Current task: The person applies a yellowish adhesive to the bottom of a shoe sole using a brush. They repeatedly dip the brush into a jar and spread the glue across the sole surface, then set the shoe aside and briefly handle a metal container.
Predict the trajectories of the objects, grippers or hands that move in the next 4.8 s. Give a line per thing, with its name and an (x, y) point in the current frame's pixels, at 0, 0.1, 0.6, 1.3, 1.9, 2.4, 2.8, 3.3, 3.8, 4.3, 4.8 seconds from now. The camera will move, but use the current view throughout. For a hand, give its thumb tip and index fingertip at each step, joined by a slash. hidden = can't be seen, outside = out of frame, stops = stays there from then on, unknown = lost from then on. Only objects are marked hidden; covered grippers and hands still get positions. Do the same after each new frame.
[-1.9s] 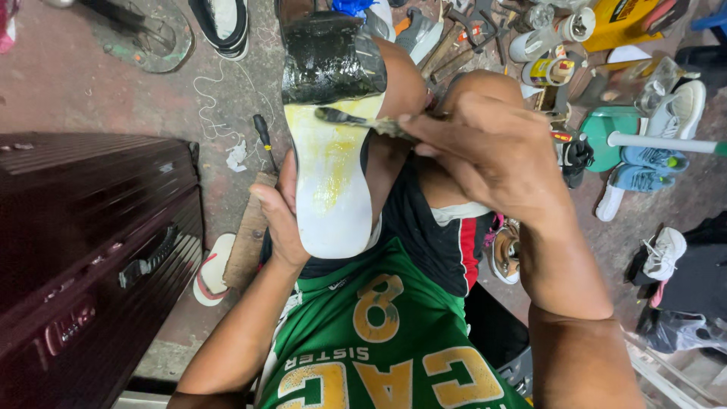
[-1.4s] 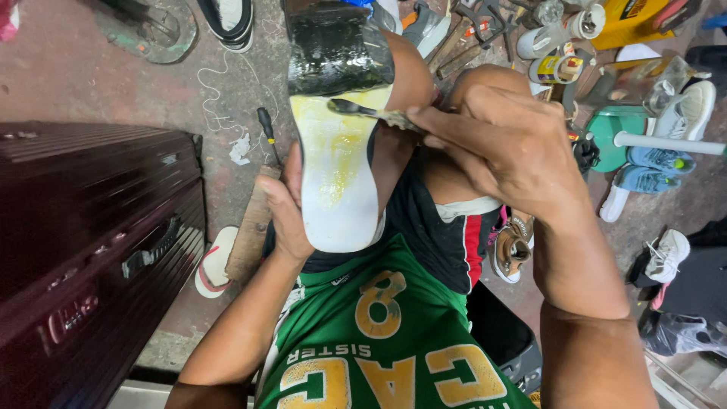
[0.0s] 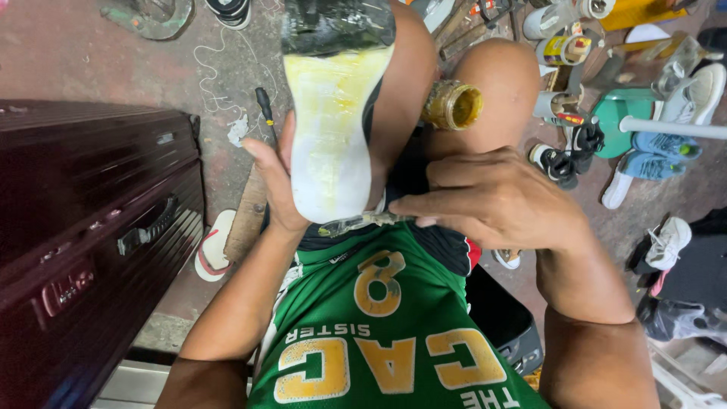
black sneaker with white bottom and peeled-back outsole: (335, 105) (330, 104) (319, 93) (347, 73) (344, 72) (342, 70) (344, 72) (341, 71) (343, 72) (341, 73) (329, 72)
glue-crusted toothbrush: (375, 218) (416, 192) (494, 124) (633, 140) (413, 155) (403, 170) (412, 91) (415, 112) (425, 104) (410, 156) (548, 126)
left hand: (241, 147)/(318, 105) (238, 140)/(314, 100) (216, 139)/(307, 92) (248, 107)/(336, 72) (245, 102)/(341, 84) (244, 102)/(333, 69) (243, 99)/(335, 70) (242, 97)/(334, 66) (242, 96)/(335, 66) (242, 102)/(334, 70) (231, 99)/(321, 60)
right hand: (445, 207)/(414, 201) (502, 197)/(475, 195) (500, 127)/(523, 135) (705, 147)/(643, 129) (476, 153)/(441, 139) (475, 166)/(435, 154) (459, 114)/(449, 87) (464, 139)/(450, 105) (475, 139)/(462, 110) (456, 180)/(436, 156) (585, 143)/(582, 128)

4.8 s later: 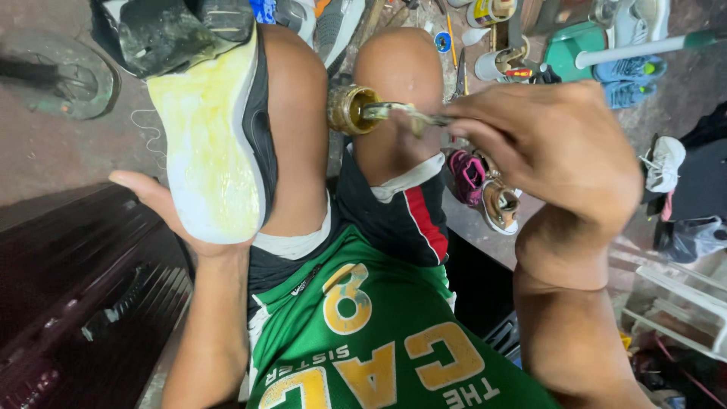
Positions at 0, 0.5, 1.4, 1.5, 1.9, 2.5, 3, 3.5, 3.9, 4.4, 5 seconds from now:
black sneaker with white bottom and peeled-back outsole: (209, 116) (225, 108) (215, 109) (215, 110) (216, 110) (220, 112) (214, 109) (224, 106) (211, 117) (212, 110) (217, 116)
glue-crusted toothbrush: (415, 115) (419, 124) (238, 134) (231, 114) (233, 121) (220, 96) (235, 151) (262, 234) (392, 107) (432, 115) (255, 243)
left hand: (106, 175)/(200, 106) (131, 180)/(208, 113) (117, 182)/(215, 111) (116, 181)/(214, 112) (119, 179)/(214, 109) (122, 178)/(215, 111) (120, 173)/(215, 113) (124, 173)/(216, 113) (127, 179)/(208, 118) (116, 173)/(209, 112) (111, 170)/(208, 106)
right hand: (453, 123)/(449, 108) (472, 101)/(459, 94) (295, 136)/(259, 113) (286, 122)/(249, 98) (290, 126)/(253, 101) (278, 102)/(242, 79) (288, 149)/(253, 139) (325, 221)/(290, 211) (423, 118)/(429, 109) (472, 88)/(452, 78) (317, 228)/(280, 215)

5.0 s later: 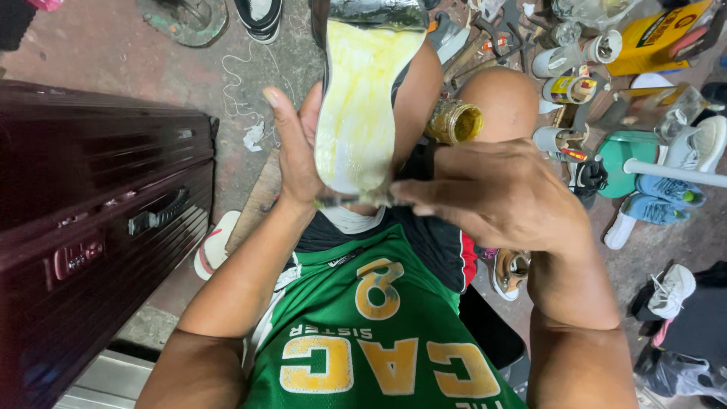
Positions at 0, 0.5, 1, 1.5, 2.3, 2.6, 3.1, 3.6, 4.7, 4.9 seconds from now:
black sneaker with white bottom and peeled-back outsole: (363, 85) (362, 83) (356, 82) (359, 79) (361, 78) (365, 80) (368, 82) (367, 78) (212, 97) (196, 76)
glue-crusted toothbrush: (373, 199) (390, 201) (390, 196) (401, 149) (423, 118) (398, 93) (400, 75) (407, 128) (561, 69) (521, 81)
left hand: (267, 93)/(355, 74) (263, 87)/(354, 93) (262, 93)/(354, 81) (261, 91)/(349, 94) (263, 98)/(349, 75) (267, 99)/(355, 78) (273, 97)/(357, 74) (268, 95)/(358, 79) (162, 129)/(211, 93) (149, 108)/(193, 76)
right hand: (430, 207)/(407, 183) (454, 208)/(427, 188) (436, 223)/(416, 199) (453, 177)/(425, 157) (469, 152)/(452, 123) (435, 124)/(421, 96) (435, 105)/(417, 78) (453, 146)/(433, 124) (558, 114)/(545, 95) (521, 121)/(518, 102)

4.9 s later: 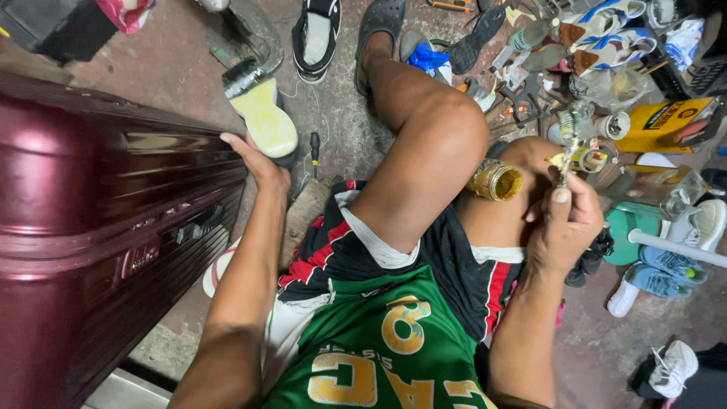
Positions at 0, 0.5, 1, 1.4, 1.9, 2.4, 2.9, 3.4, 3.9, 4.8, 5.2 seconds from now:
black sneaker with white bottom and peeled-back outsole: (261, 110) (239, 97) (225, 85) (239, 88) (246, 92) (246, 92) (248, 94) (248, 94) (249, 92) (284, 133) (323, 169)
glue-crusted toothbrush: (565, 157) (556, 155) (562, 158) (565, 164) (566, 166) (569, 162) (624, 161) (610, 175) (610, 166) (519, 158) (433, 165)
left hand: (215, 133)/(256, 109) (209, 117)/(230, 97) (202, 102)/(221, 93) (224, 101)/(239, 90) (235, 103)/(243, 98) (229, 103)/(247, 103) (306, 125)/(319, 133) (275, 128)/(285, 124) (240, 104)/(267, 108) (264, 160)/(292, 161) (298, 205)/(326, 194)
right hand: (564, 191)/(558, 173) (556, 185)/(551, 168) (563, 189)/(555, 177) (566, 192)/(560, 179) (569, 194)/(563, 180) (570, 193)/(568, 174) (601, 189)/(576, 191) (557, 187)/(568, 193) (572, 183)/(575, 182) (534, 183)/(533, 167) (465, 191)/(459, 169)

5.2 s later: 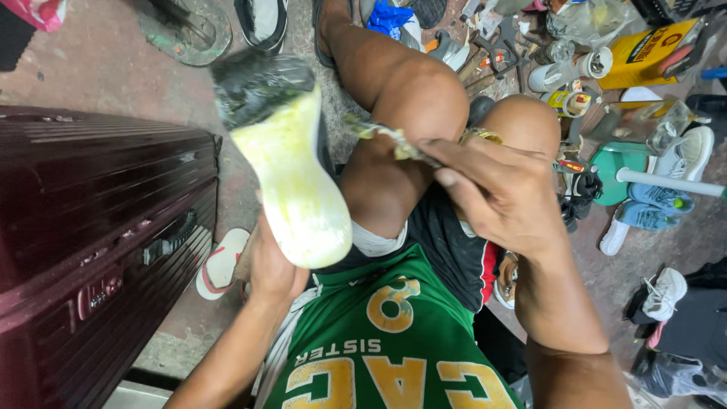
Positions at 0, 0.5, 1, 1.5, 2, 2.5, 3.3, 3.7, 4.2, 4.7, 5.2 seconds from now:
black sneaker with white bottom and peeled-back outsole: (286, 161) (315, 166) (297, 167) (214, 107) (167, 81) (161, 63) (174, 61) (197, 78) stops
glue-crusted toothbrush: (403, 145) (381, 145) (399, 122) (599, 45) (609, 85) (613, 81) (619, 85) (625, 72) (615, 132) (498, 119) (644, 152)
glass jar of yellow glue: (482, 137) (482, 137) (482, 137) (482, 137) (482, 137) (482, 137) (482, 137) (482, 137) (482, 137) (479, 150) (576, 165)
left hand: (267, 204)/(296, 187) (282, 205)/(324, 192) (287, 222)/(310, 200) (204, 137)/(242, 130) (161, 100)/(180, 96) (152, 81)/(182, 74) (168, 78)/(203, 85) (258, 102)/(266, 106) (384, 133)/(369, 81) (416, 153)/(401, 81) (315, 119)/(307, 137)
right hand: (442, 169)/(433, 145) (420, 168)/(399, 143) (434, 144)/(421, 127) (615, 98)/(602, 76) (612, 123)/(605, 116) (610, 120)/(611, 114) (613, 115)/(618, 104) (621, 109)/(595, 97) (570, 161)/(569, 137) (462, 176)/(512, 134) (548, 184)/(614, 159)

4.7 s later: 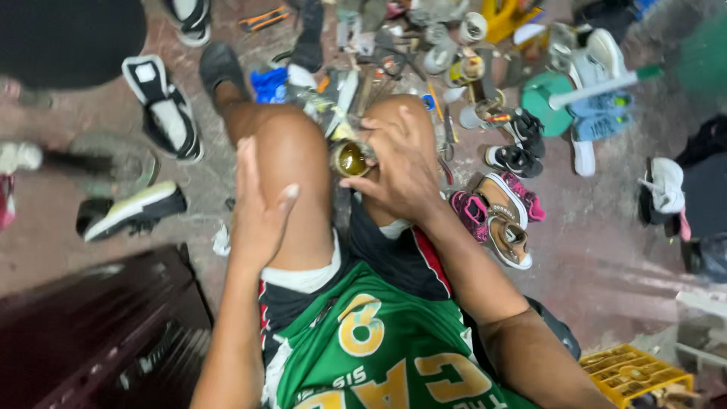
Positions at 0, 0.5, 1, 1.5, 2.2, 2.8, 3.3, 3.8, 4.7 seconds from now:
glue-crusted toothbrush: (344, 127) (466, 95) (514, 99) (546, 87) (553, 74) (527, 81) (515, 95) (485, 100) (535, 69)
glass jar of yellow glue: (350, 157) (427, 131) (468, 125) (499, 97) (505, 100) (488, 101) (479, 99) (453, 105) (490, 104)
dark sneaker with plain white bottom: (301, 77) (301, 77) (301, 77) (301, 77) (311, 107) (317, 97) (332, 102) (302, 96) (307, 98)
gray sneaker: (281, 90) (281, 90) (281, 90) (281, 90) (281, 90) (287, 82) (272, 112) stops
crumpled blue plastic bag: (269, 85) (269, 85) (269, 85) (269, 85) (269, 85) (262, 62) (256, 152) stops
left hand: (297, 186)/(251, 137) (168, 205)/(182, 220) (258, 136)/(233, 102) (323, 10)/(312, 26) (319, 120)/(285, 119) (313, 104)/(305, 111) (324, 112)/(326, 117) (298, 113)/(277, 98) (314, 97)/(292, 100)
right hand: (346, 185)/(362, 133) (410, 158)/(448, 112) (447, 140)/(495, 110) (480, 111)/(523, 91) (494, 111)/(529, 84) (476, 119)/(519, 83) (467, 121)/(509, 82) (444, 129)/(483, 81) (476, 122)/(514, 89)

